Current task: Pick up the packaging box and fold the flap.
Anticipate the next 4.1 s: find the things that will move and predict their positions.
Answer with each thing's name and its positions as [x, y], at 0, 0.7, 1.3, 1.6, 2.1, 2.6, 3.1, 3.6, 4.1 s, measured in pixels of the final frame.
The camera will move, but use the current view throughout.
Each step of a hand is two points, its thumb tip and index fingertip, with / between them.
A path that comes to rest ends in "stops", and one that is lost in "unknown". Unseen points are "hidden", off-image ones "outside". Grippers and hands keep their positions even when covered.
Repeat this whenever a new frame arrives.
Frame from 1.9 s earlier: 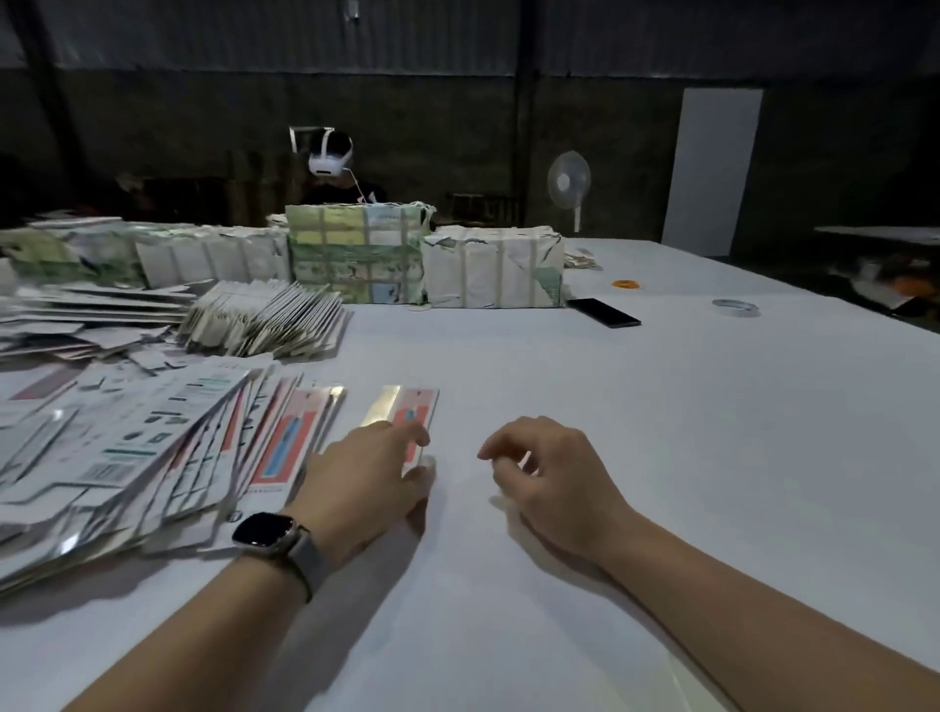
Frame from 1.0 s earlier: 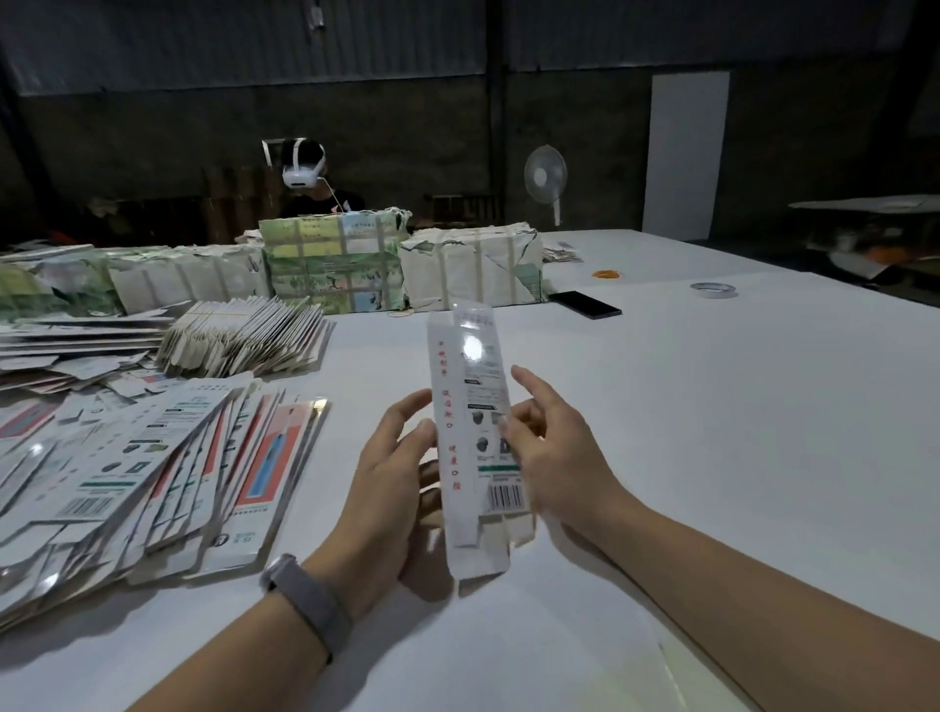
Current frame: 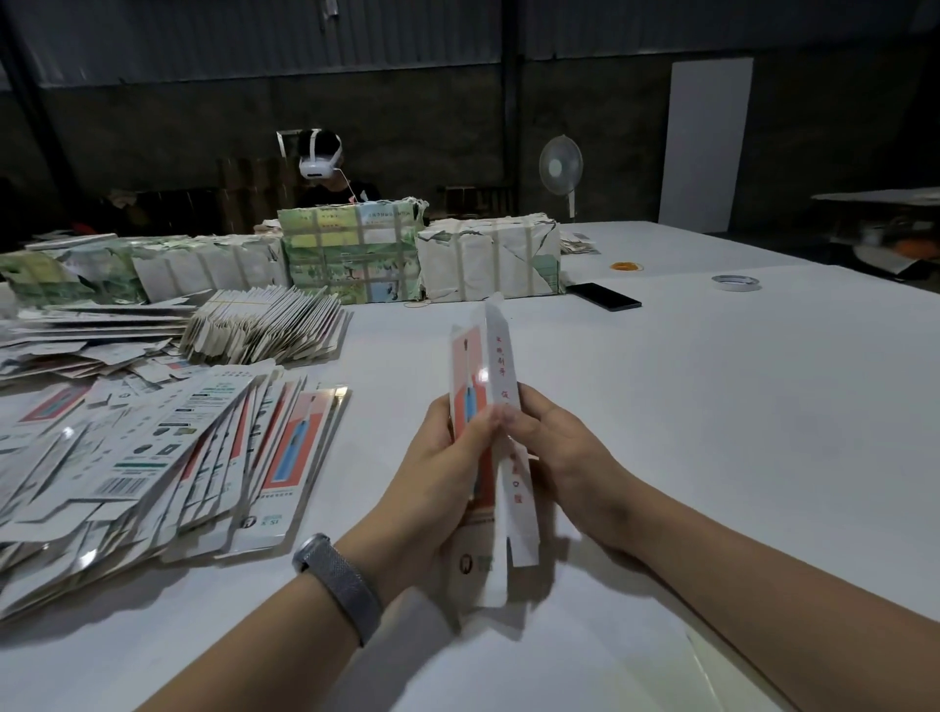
toothbrush packaging box: [489, 448] [501, 471] [506, 485] [510, 486] [521, 511] [523, 522] [533, 533] [502, 542] [485, 542]
left hand: [495, 403]/[495, 398] [480, 404]/[478, 405] [452, 392]/[470, 376] [454, 400]/[473, 397] [469, 407]/[487, 402] [474, 415]/[491, 412] [479, 416]/[495, 412] [485, 426]/[505, 428] [491, 429]/[513, 430]
right hand: [492, 404]/[467, 385] [514, 396]/[491, 413] [509, 405]/[487, 408] [510, 402]/[498, 379] [515, 407]/[500, 392] [522, 404]/[524, 396] [524, 404]/[520, 388] [518, 391]/[532, 425] [514, 414]/[508, 430]

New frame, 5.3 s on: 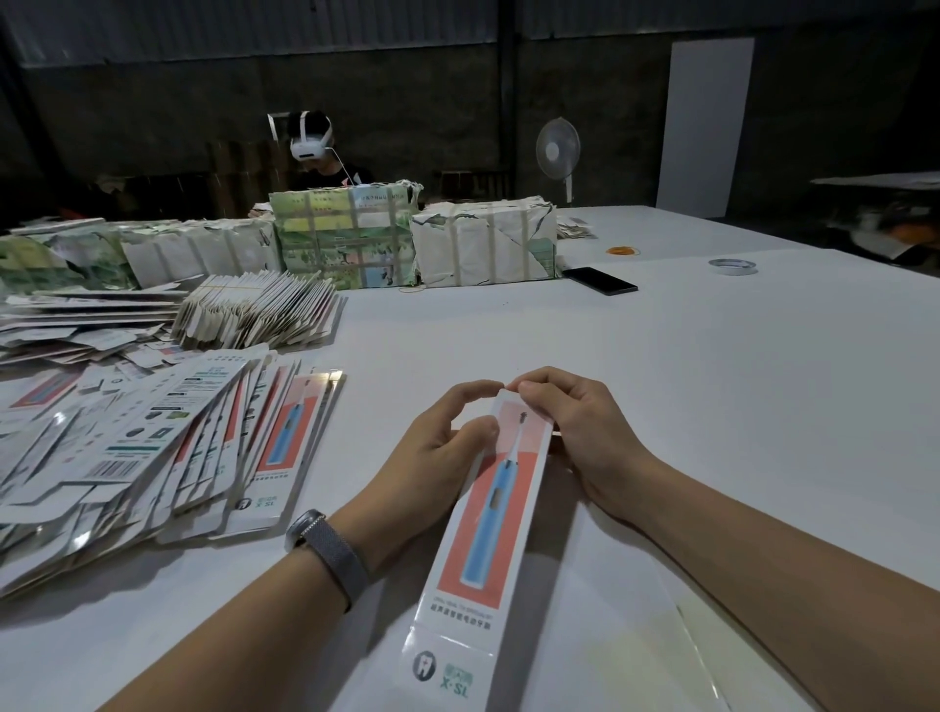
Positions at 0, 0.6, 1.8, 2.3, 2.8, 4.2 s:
toothbrush packaging box: [489, 526] [485, 515] [588, 407] outside outside hidden
left hand: [495, 412]/[503, 393] [470, 397]/[477, 380] [519, 398]/[541, 367] [520, 475]/[512, 462] [504, 456]/[534, 454] [324, 428]/[353, 392]
right hand: [519, 381]/[503, 400] [506, 387]/[516, 383] [557, 395]/[557, 326] outside [832, 385]/[816, 365] [470, 442]/[454, 442]

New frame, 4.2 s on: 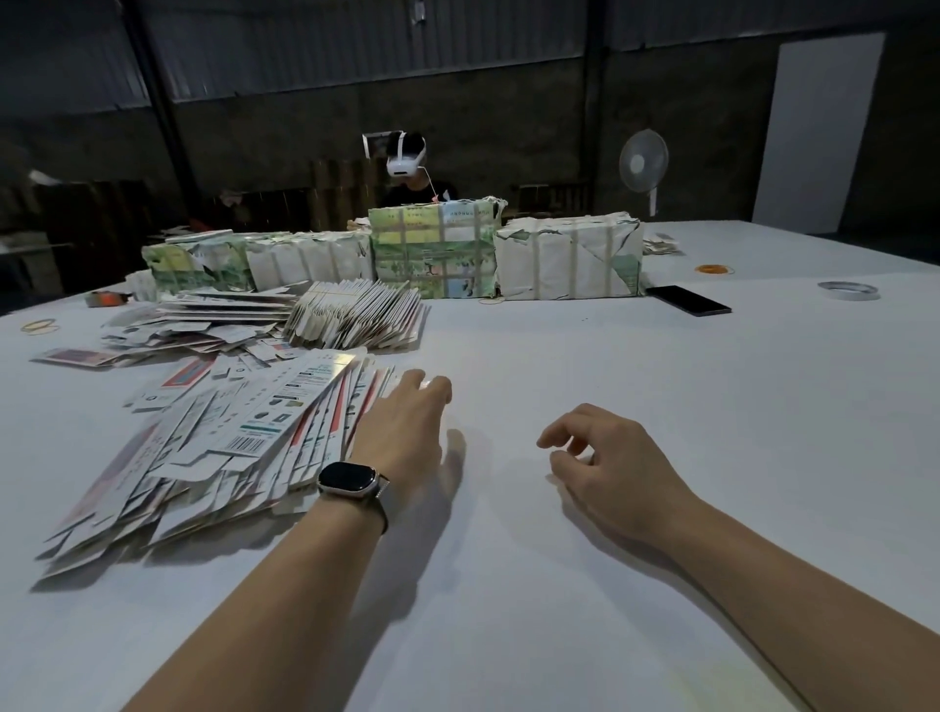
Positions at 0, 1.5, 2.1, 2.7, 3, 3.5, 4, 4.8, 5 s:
toothbrush packaging box: [379, 399] [552, 428] [555, 443] [544, 461] [552, 469] [567, 496] [564, 511] [569, 526] [569, 532]
left hand: [414, 427]/[440, 396] [487, 372]/[559, 384] [552, 375]/[583, 401] [510, 370]/[529, 393] [508, 370]/[516, 366] [534, 388]/[537, 375] [543, 397]/[546, 384] [557, 407]/[551, 391] [562, 408]/[557, 396]
right hand: [551, 455]/[537, 453] [555, 397]/[559, 371] [552, 405]/[530, 373] [553, 418]/[542, 384] [551, 422]/[545, 388] [577, 394]/[567, 368] [579, 396]/[568, 401] [581, 402]/[572, 394] [581, 393]/[582, 403]

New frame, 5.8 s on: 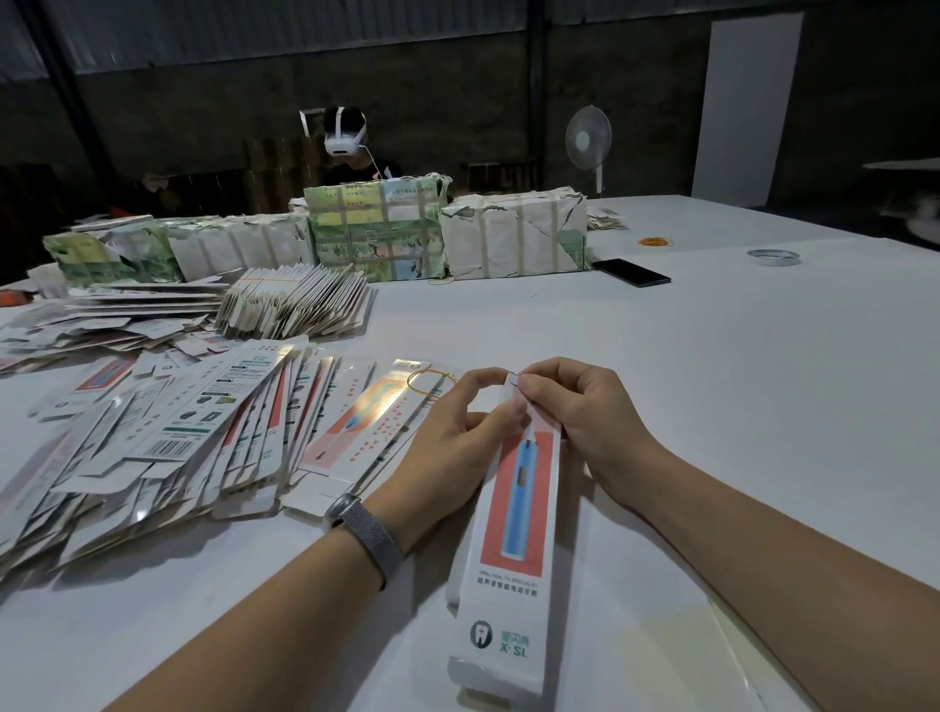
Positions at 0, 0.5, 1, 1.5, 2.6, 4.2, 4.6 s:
toothbrush packaging box: [515, 517] [510, 521] [503, 520] [496, 496] [521, 463] outside hidden
toothbrush packaging box: [358, 430] [358, 430] [358, 430] [358, 430] [358, 430] [358, 430] [375, 414]
left hand: [522, 397]/[516, 380] [528, 404]/[522, 374] [521, 398]/[523, 371] [493, 377]/[494, 359] [506, 384]/[479, 346] [507, 425]/[533, 432] [447, 423]/[437, 388]
right hand: [524, 372]/[518, 389] [531, 372]/[523, 389] [534, 368]/[527, 386] [527, 367]/[532, 364] [541, 355]/[541, 350] [816, 373]/[802, 361] [512, 422]/[499, 416]

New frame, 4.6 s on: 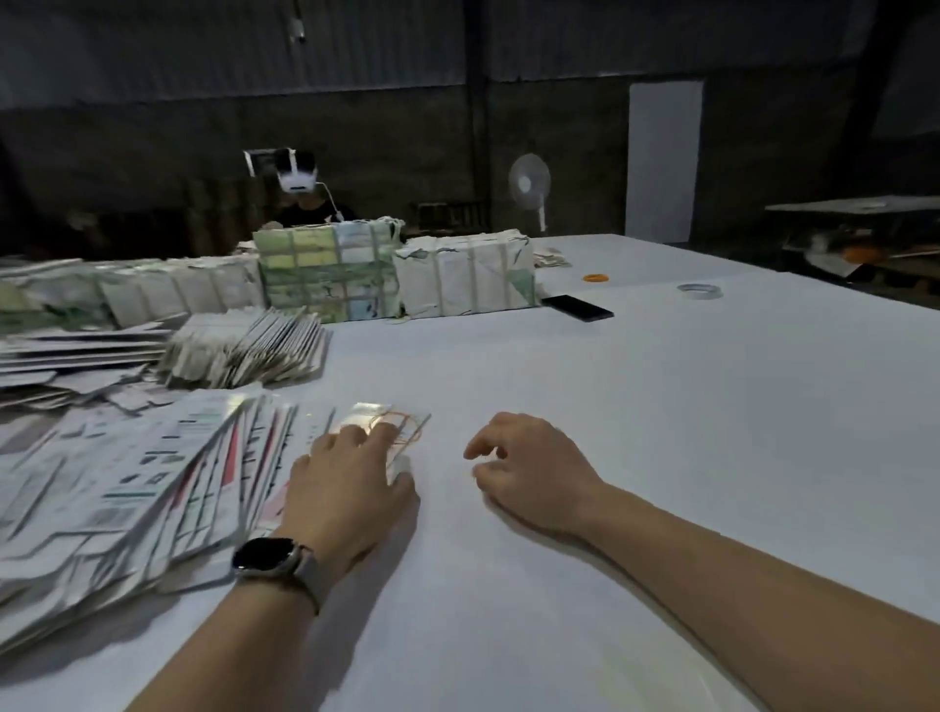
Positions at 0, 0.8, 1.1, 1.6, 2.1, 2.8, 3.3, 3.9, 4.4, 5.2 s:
toothbrush packaging box: [335, 462] [284, 435] [284, 395] [453, 482] [472, 485] [461, 482] [467, 482] [493, 500] [481, 510] [490, 530]
left hand: [409, 466]/[397, 431] [344, 426]/[323, 398] [332, 406]/[309, 376] [440, 415]/[499, 419] [433, 402]/[491, 409] [394, 393]/[480, 403] [439, 392]/[498, 404] [458, 392]/[510, 424] [443, 403]/[428, 377] [452, 418]/[461, 405]
right hand: [474, 461]/[460, 456] [484, 457]/[473, 458] [483, 454]/[471, 454] [470, 399]/[467, 386] [441, 447]/[458, 378] [440, 448]/[456, 383] [456, 439]/[451, 391] [487, 417]/[482, 416] [476, 424]/[470, 423] [478, 413]/[468, 401]

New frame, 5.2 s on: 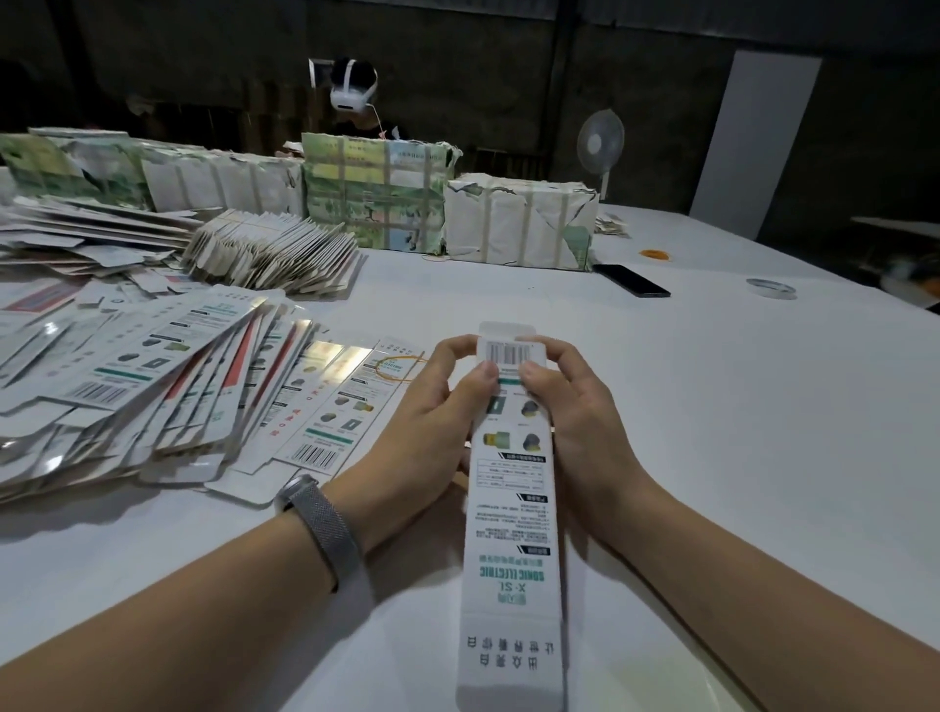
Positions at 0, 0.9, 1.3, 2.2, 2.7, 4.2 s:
toothbrush packaging box: [511, 499] [515, 517] [507, 525] [477, 525] [483, 521] [502, 477]
left hand: [487, 365]/[499, 352] [504, 378]/[514, 373] [515, 380]/[516, 375] [511, 385]/[531, 383] [512, 395]/[530, 373] [494, 374]/[505, 339]
right hand: [518, 365]/[508, 350] [520, 373]/[524, 364] [516, 371]/[523, 377] [523, 380]/[530, 389] [529, 376]/[528, 384] [530, 352]/[532, 357]

